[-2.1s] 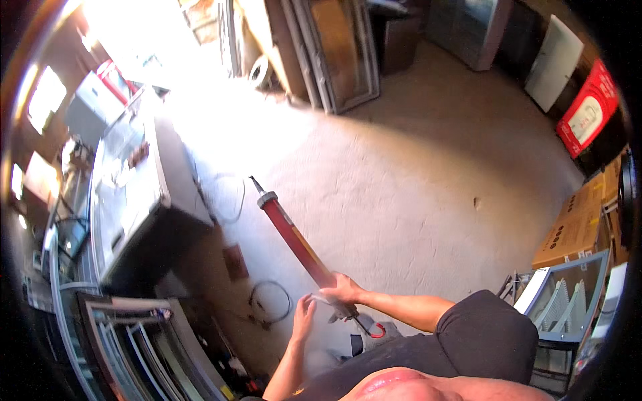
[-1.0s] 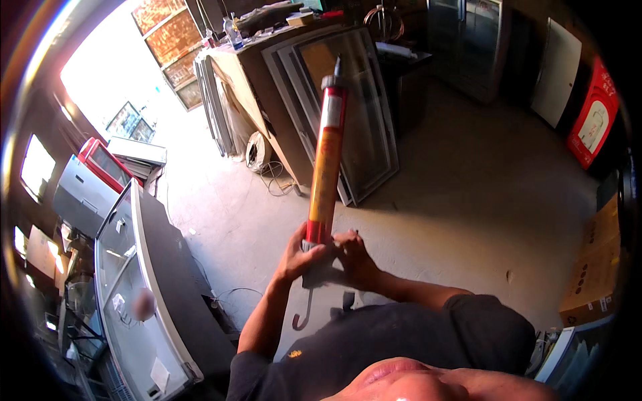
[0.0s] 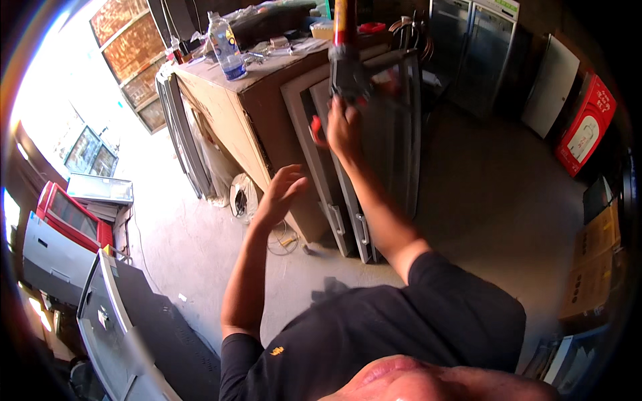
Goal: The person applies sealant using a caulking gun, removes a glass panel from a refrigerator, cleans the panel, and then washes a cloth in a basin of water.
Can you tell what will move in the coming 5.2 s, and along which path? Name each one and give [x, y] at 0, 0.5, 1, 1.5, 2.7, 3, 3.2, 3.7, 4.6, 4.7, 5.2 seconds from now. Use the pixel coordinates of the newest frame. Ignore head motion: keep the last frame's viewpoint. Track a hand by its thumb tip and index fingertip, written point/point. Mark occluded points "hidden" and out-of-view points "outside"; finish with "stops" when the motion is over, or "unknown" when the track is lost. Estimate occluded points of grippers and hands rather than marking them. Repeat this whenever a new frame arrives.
red and yellow caulking gun: [345, 45] outside [316, 2] [308, 14] [300, 20] [299, 21] [299, 21] [299, 21] hidden hidden hidden
left hand: [303, 183]/[301, 171] [222, 215]/[227, 213] [211, 220]/[215, 220] [220, 229]/[225, 230] [213, 226]/[214, 230] [208, 231]/[208, 236] [192, 229]/[193, 234] [158, 235]/[161, 239] [126, 222]/[128, 226] [120, 222]/[122, 226] [116, 198]/[117, 202]
right hand: [335, 100]/[331, 108] [280, 15]/[281, 20] [282, 22]/[284, 27] [283, 38]/[293, 41] outside/[377, 0] [236, 43]/[234, 40] [197, 118]/[201, 119] [166, 163]/[170, 162] [172, 146]/[176, 144] [173, 145]/[177, 143] [182, 145]/[184, 144]

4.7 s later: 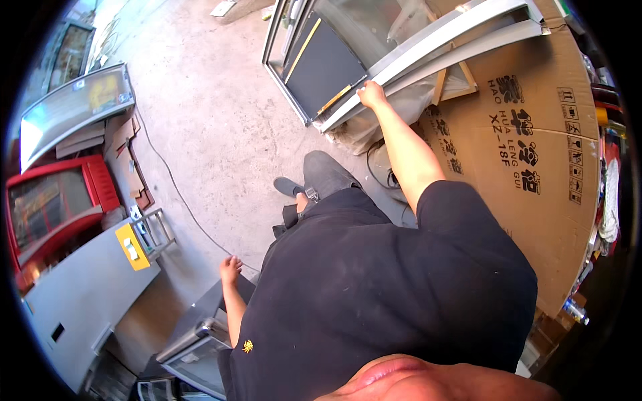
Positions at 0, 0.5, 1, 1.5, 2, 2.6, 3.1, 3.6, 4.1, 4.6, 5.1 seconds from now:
glossy black glass panel: [323, 66] [323, 66] [323, 66] [323, 66] [307, 78] [256, 87] [165, 100] [138, 137] [138, 146] [262, 128] [354, 229]
left hand: [234, 256]/[235, 255] [210, 222]/[210, 222] [257, 93]/[254, 92] [308, 79]/[304, 83] [314, 76]/[309, 86] [242, 77]/[242, 82] [117, 97]/[122, 95] [97, 136]/[104, 129] [69, 160]/[72, 150] [164, 103]/[169, 105] [288, 102]/[278, 120]
right hand: [358, 91]/[365, 86] [358, 78]/[361, 77] [358, 82]/[362, 77] [356, 85]/[358, 81] [327, 97]/[329, 93] [276, 103]/[279, 106] [156, 140]/[156, 104] [146, 127]/[152, 107] [253, 120]/[250, 129] [369, 177]/[363, 185] [388, 338]/[390, 331]

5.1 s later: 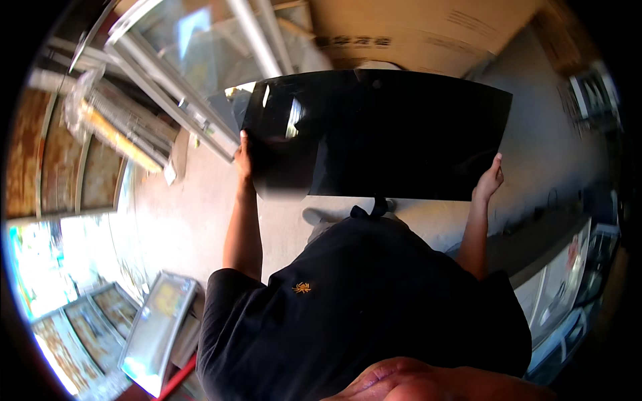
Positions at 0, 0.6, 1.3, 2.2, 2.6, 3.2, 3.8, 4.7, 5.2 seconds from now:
glossy black glass panel: [376, 135] [514, 147] [570, 133] [593, 129] [597, 121] [611, 128] [599, 121] [589, 143] [608, 161]
left hand: [241, 132]/[253, 149] [464, 53]/[451, 64] [597, 104]/[589, 94] [601, 119]/[597, 103] [601, 116]/[598, 101] unknown
right hand: [500, 154]/[498, 152] [534, 235]/[530, 229] [535, 218]/[533, 208] [608, 146]/[612, 149] [608, 140]/[613, 146] [547, 151]/[544, 158] [590, 168]/[588, 163] [585, 186]/[582, 187] [592, 197]/[590, 196]

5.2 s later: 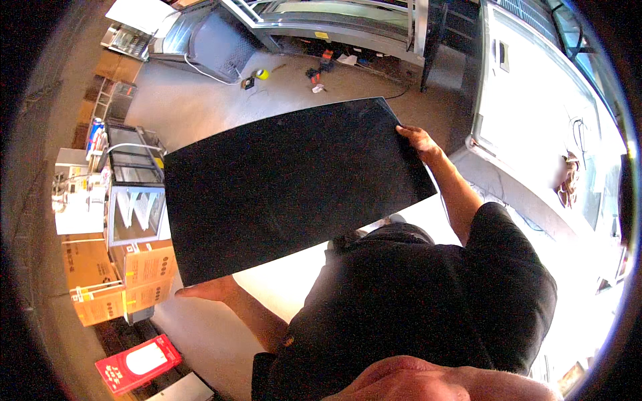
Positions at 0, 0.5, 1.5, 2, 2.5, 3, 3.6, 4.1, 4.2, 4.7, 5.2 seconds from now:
glossy black glass panel: [296, 185] [274, 136] [274, 57] [274, 50] [273, 43] [281, 39] [271, 53] [269, 58] [269, 53] [286, 36] [299, 26]
left hand: [176, 278]/[184, 247] [199, 163]/[205, 154] [229, 65]/[233, 67] [233, 50]/[235, 54] [230, 29]/[227, 32] [235, 22]/[231, 24] [232, 41]/[231, 45] [225, 47]/[226, 50] [225, 48]/[225, 51] [245, 44]/[244, 47] [264, 34]/[261, 38]
right hand: [400, 128]/[394, 131] [367, 115]/[370, 119] [339, 59]/[342, 64] [332, 60]/[334, 65] [352, 60]/[346, 63] [352, 61]/[348, 63] [333, 70]/[336, 72] [336, 87]/[337, 96] [333, 76]/[335, 87] [339, 47]/[344, 55] [352, 32]/[356, 39]

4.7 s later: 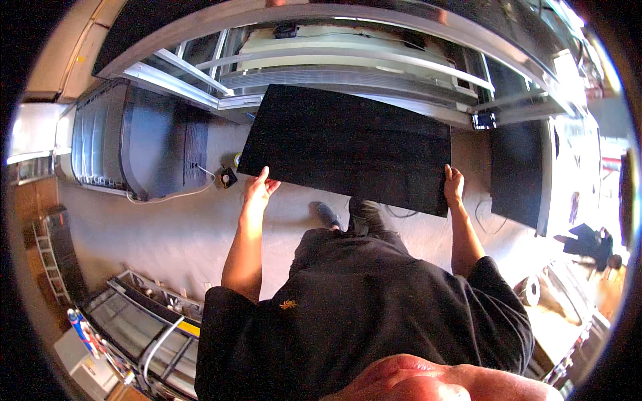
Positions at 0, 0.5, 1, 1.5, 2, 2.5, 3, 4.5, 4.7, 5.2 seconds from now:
glossy black glass panel: [353, 145] [324, 89] [296, 70] [292, 58] [293, 58] [290, 57] [301, 61] [291, 23] [291, 23] hidden
left hand: [267, 169]/[266, 173] [272, 127]/[268, 133] [253, 83]/[251, 89] [240, 70]/[241, 71] [238, 67]/[238, 67] [248, 60]/[246, 61] [265, 77]/[253, 72] [281, 157]/[278, 157] [273, 153]/[273, 154] [343, 216]/[339, 215]
right hand: [446, 165]/[446, 171] [428, 117]/[429, 123] [395, 68]/[399, 72] [368, 45]/[369, 51] [365, 38]/[370, 35] [379, 37]/[379, 35] [360, 48]/[363, 48] [382, 223]/[380, 228] [390, 244]/[386, 246] [398, 311]/[398, 311]

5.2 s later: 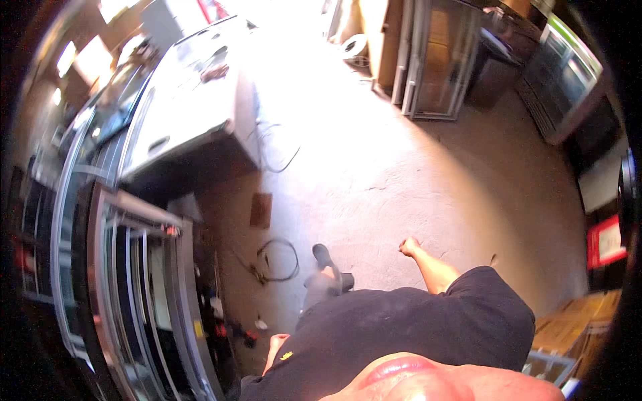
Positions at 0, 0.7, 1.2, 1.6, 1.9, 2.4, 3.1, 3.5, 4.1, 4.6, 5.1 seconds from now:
dark grey panel with yellow tape: hidden hidden hidden [338, 16] [338, 16] [338, 16] [338, 16] [339, 15] [335, 19] [319, 8] [301, 14]
left hand: [286, 334]/[287, 337] [306, 134]/[306, 137] [284, 117]/[283, 120] [287, 61]/[287, 64] [284, 51]/[284, 53] [290, 43]/[291, 44] [291, 25]/[289, 26] [290, 13]/[291, 15] [300, 10]/[299, 12] [311, 6]/[310, 8] [306, 1]/[303, 0]
right hand: [401, 251]/[402, 250] [391, 182]/[393, 190] [386, 85]/[389, 89] [355, 63]/[356, 68] [351, 45]/[353, 50] [340, 16]/[341, 19] [341, 6]/[346, 5] [342, 6]/[346, 4] [334, 8]/[337, 9] outside outside

